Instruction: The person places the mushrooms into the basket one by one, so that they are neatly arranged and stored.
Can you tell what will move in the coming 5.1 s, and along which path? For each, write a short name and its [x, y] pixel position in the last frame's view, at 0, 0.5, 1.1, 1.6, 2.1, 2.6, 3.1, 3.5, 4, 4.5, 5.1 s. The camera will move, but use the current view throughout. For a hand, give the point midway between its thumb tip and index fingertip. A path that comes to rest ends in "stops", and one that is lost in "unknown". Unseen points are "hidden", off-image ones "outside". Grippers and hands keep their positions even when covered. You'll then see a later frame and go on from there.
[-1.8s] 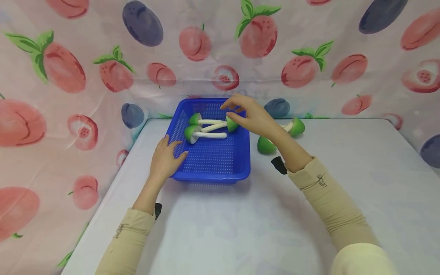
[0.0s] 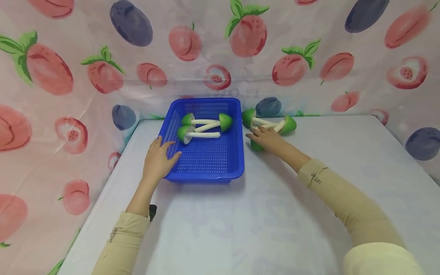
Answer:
green-capped toy mushroom: [263, 141] [263, 142] [266, 134] [268, 127] [264, 117] [244, 117] [224, 118] [206, 113] [201, 118] [206, 130] [209, 138]
right hand: [255, 142] [259, 141] [261, 136] [265, 129] [262, 118] [248, 120] [234, 118] [217, 113] [210, 116] [215, 128] [218, 137]

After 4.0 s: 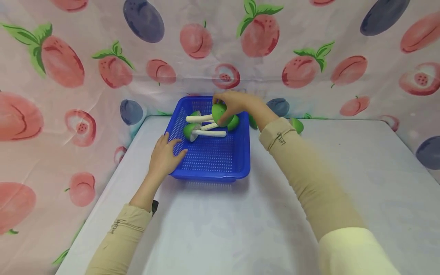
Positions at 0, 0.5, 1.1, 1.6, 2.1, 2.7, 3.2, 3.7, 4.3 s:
green-capped toy mushroom: [210, 117] [214, 128] [216, 137] [217, 138] stops
right hand: [218, 115] [222, 127] [225, 136] [226, 138] [223, 137] [221, 132] [229, 118] [246, 118] [264, 124]

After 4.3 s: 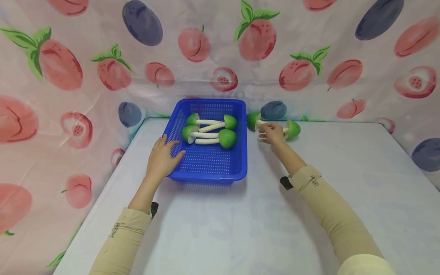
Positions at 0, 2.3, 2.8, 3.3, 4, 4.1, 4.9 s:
green-capped toy mushroom: [285, 131] hidden [291, 123] [276, 109] [248, 100] [242, 97] [206, 117]

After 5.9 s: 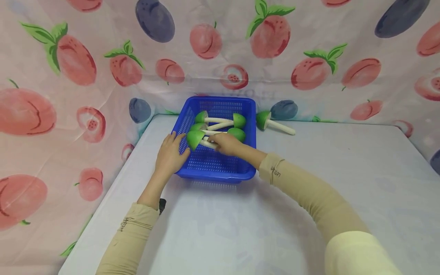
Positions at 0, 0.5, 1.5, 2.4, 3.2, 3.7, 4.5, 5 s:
right hand: [213, 145] [212, 148] [213, 144] [235, 118] [262, 117] [263, 119] [261, 127] [263, 128]

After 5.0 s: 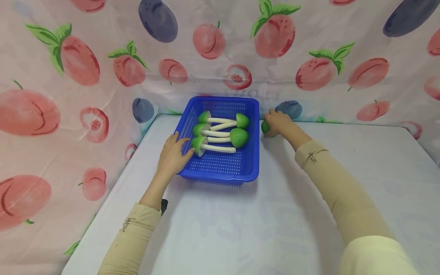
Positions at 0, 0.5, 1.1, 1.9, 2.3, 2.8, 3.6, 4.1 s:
green-capped toy mushroom: [269, 127] [269, 113] [241, 118] [223, 151] [222, 159] stops
right hand: [267, 129] [266, 115] [238, 120] [231, 151] [230, 161] [230, 161] [228, 160] [226, 153]

